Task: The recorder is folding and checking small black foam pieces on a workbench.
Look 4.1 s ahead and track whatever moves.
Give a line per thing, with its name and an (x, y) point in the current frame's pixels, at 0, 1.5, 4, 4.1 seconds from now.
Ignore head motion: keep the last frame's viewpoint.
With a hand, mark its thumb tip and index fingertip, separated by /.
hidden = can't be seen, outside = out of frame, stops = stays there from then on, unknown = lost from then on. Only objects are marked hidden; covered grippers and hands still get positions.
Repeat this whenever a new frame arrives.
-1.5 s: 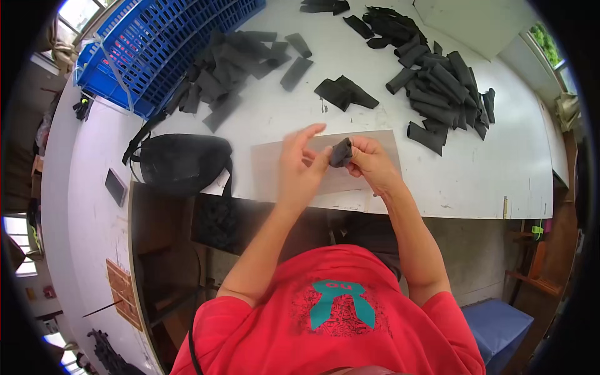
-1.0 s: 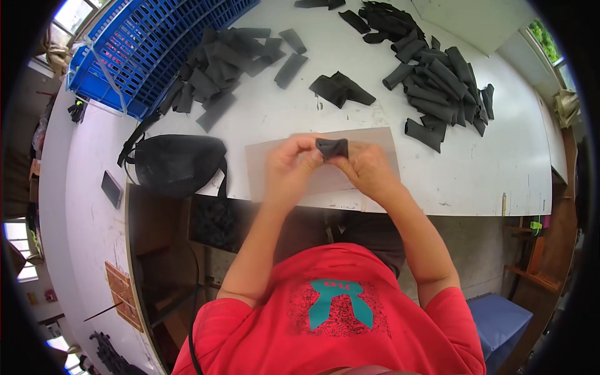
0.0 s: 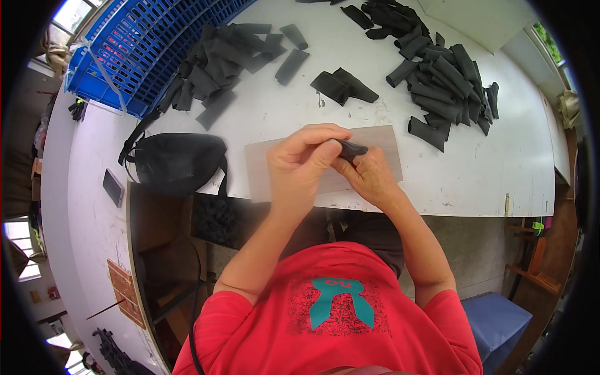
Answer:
small black fabric sleeve: (330, 87) (300, 141) (344, 162) (344, 162)
left hand: (339, 148)/(343, 140) (275, 145)/(269, 129) (322, 181)/(322, 171) (317, 177)/(318, 168)
right hand: (333, 161)/(344, 163) (341, 205)/(328, 217) (340, 185)/(341, 191) (339, 183)/(340, 191)

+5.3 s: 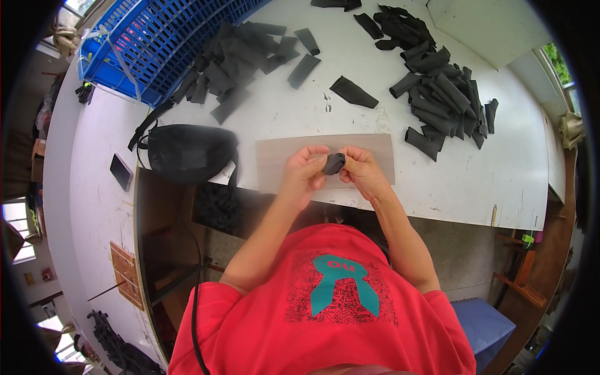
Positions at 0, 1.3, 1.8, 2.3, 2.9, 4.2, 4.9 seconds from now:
small black fabric sleeve: (334, 164) (347, 158) (342, 159) (326, 158) hidden hidden hidden
small black fabric sleeve: (353, 93) (353, 93) (353, 93) (353, 93) (356, 96) (337, 187) (347, 184)
left hand: (323, 158)/(327, 147) (348, 164)/(349, 154) (333, 158)/(338, 152) (313, 153)/(320, 148) (341, 94)/(329, 90) (323, 187)/(327, 182) (331, 184)/(329, 182)
right hand: (339, 154)/(340, 164) (335, 168)/(340, 165) (331, 166)/(344, 166) (325, 167)/(339, 167) (404, 147)/(388, 159) (339, 188)/(345, 185) (346, 191)/(353, 188)

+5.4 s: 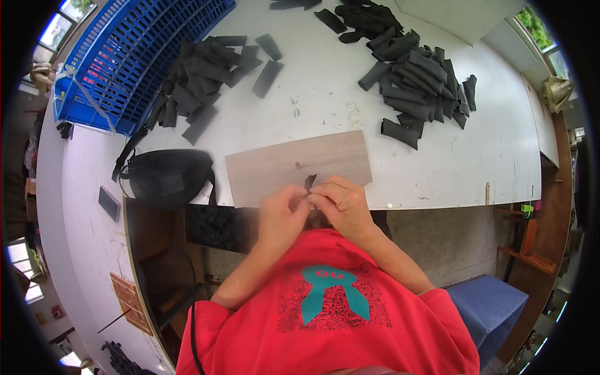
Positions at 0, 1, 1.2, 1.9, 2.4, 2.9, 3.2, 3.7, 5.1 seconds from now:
small black fabric sleeve: (310, 184) (310, 199) (306, 187) (290, 168) (295, 164) (293, 165) (306, 156) (303, 162) (289, 162)
left hand: (306, 198)/(306, 196) (305, 210)/(311, 181) (307, 189)/(306, 179) (281, 159)/(291, 146) (301, 169)/(301, 151) (295, 171)/(295, 161) (329, 166)/(326, 158) (318, 169)/(315, 158) (289, 166)/(292, 148)
right hand: (314, 202)/(315, 190) (316, 184)/(314, 191) (318, 184)/(319, 185) (305, 153)/(307, 165) (304, 153)/(306, 163) (300, 173)/(307, 161) (307, 167)/(309, 161) (301, 172)/(299, 168) (299, 173)/(311, 169)

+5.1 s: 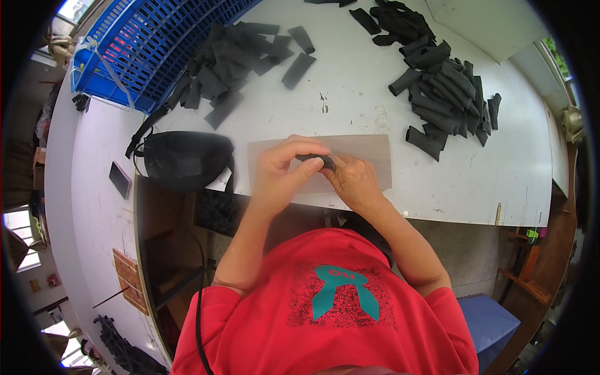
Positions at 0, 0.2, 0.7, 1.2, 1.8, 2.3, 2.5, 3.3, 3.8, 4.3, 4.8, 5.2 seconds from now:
small black fabric sleeve: (319, 161) (321, 165) (374, 96) (433, 115) stops
pile of dark grey fabric tubes: (447, 96) (447, 96) (450, 89) (480, 120) (478, 115) (478, 115) (481, 112) (479, 120) stops
pile of flat black fabric pieces: (399, 23) (399, 23) (399, 23) (399, 23) (399, 23) (399, 23) (399, 23) (386, 30) (352, 68) (308, 108) (314, 106) (307, 110)
flat dark grey fabric piece: (301, 39) (301, 39) (301, 39) (301, 39) (301, 39) (301, 39) (301, 39) (301, 39) (280, 37) stops
dark grey fabric tube: hidden (411, 45) (411, 45) (411, 45) (411, 45) (420, 53) (425, 57) (441, 72) stops
left hand: (317, 165)/(322, 147) (310, 163)/(314, 145) (281, 122)/(281, 124) (280, 123)/(279, 127) (277, 127)/(277, 129) (277, 128)/(276, 130) (279, 127)/(277, 130) (300, 121)/(302, 106) (282, 68)/(275, 57) (268, 58)/(266, 58) (290, 110)/(281, 90) (273, 118)/(263, 102)
right hand: (321, 171)/(333, 169) (325, 173)/(335, 169) (397, 104)/(395, 96) (448, 127)/(447, 113) (419, 87)/(422, 74) (421, 78)/(415, 67) (441, 94)/(442, 86) (396, 50)/(389, 35) (371, 78)/(358, 67) (306, 142)/(301, 110) (303, 142)/(305, 106) (328, 68)/(329, 56)

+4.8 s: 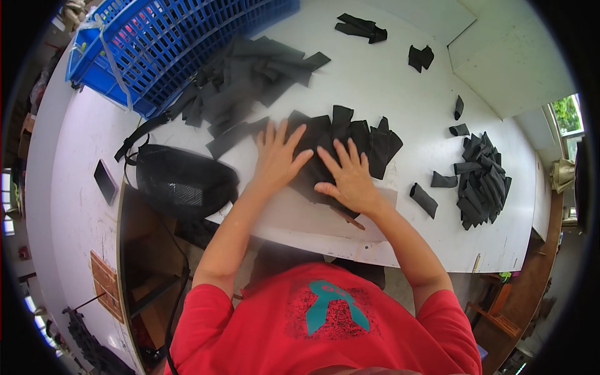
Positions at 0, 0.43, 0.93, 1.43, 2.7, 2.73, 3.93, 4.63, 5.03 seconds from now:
small black fabric sleeve: hidden hidden hidden hidden hidden hidden (340, 252) (327, 230) (322, 237)
pile of flat black fabric pieces: (336, 155) (328, 158) (332, 157) (332, 157) (329, 165) (331, 166) (332, 157) stops
small bunch of black fabric strips: (361, 28) (361, 28) (357, 30) (415, 51) hidden hidden hidden hidden hidden
left hand: (307, 152)/(302, 126) (288, 157)/(281, 137) (284, 163)/(279, 145) (280, 163)/(277, 146) (234, 135)/(230, 131) (235, 143)/(234, 139) (332, 251)/(331, 251) (334, 256)/(335, 251) (332, 259)/(333, 255)
right hand: (316, 190)/(324, 151) (357, 114)/(360, 100) (359, 46)/(364, 38) (417, 66)/(420, 67) (343, 185)/(343, 159) (352, 182)/(354, 160) (343, 261)/(350, 253) (338, 259)/(343, 251) (338, 263)/(342, 259)

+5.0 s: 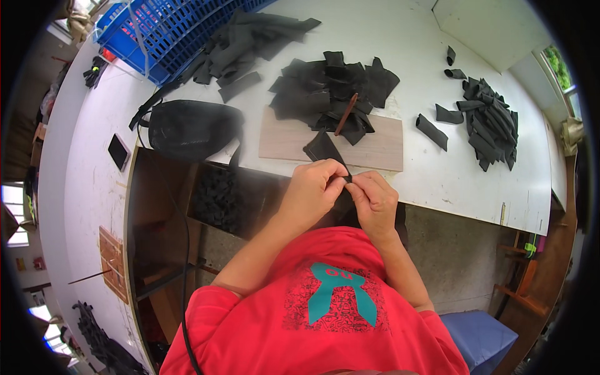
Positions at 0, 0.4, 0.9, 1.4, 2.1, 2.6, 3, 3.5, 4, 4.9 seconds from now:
small black fabric sleeve: (327, 155) (340, 153) (347, 156) (350, 170) (347, 197) (346, 114) (339, 110) (345, 121) (338, 116) (334, 109)
left hand: (341, 180)/(342, 175) (346, 184)/(343, 171) (331, 173)/(324, 156) (345, 179)/(339, 163) (345, 183)/(358, 154) (329, 108)/(335, 104) (326, 115)/(339, 101) (336, 112)/(337, 91) (340, 117)/(342, 104) (309, 94)/(324, 91)
right hand: (349, 186)/(352, 179) (351, 180)/(350, 176) (348, 171)/(344, 179) (364, 164)/(360, 171) (360, 156)/(355, 168) (350, 108)/(352, 124) (353, 108)/(353, 124) (350, 113)/(347, 122) (337, 135)/(350, 136) (340, 129)/(353, 134)

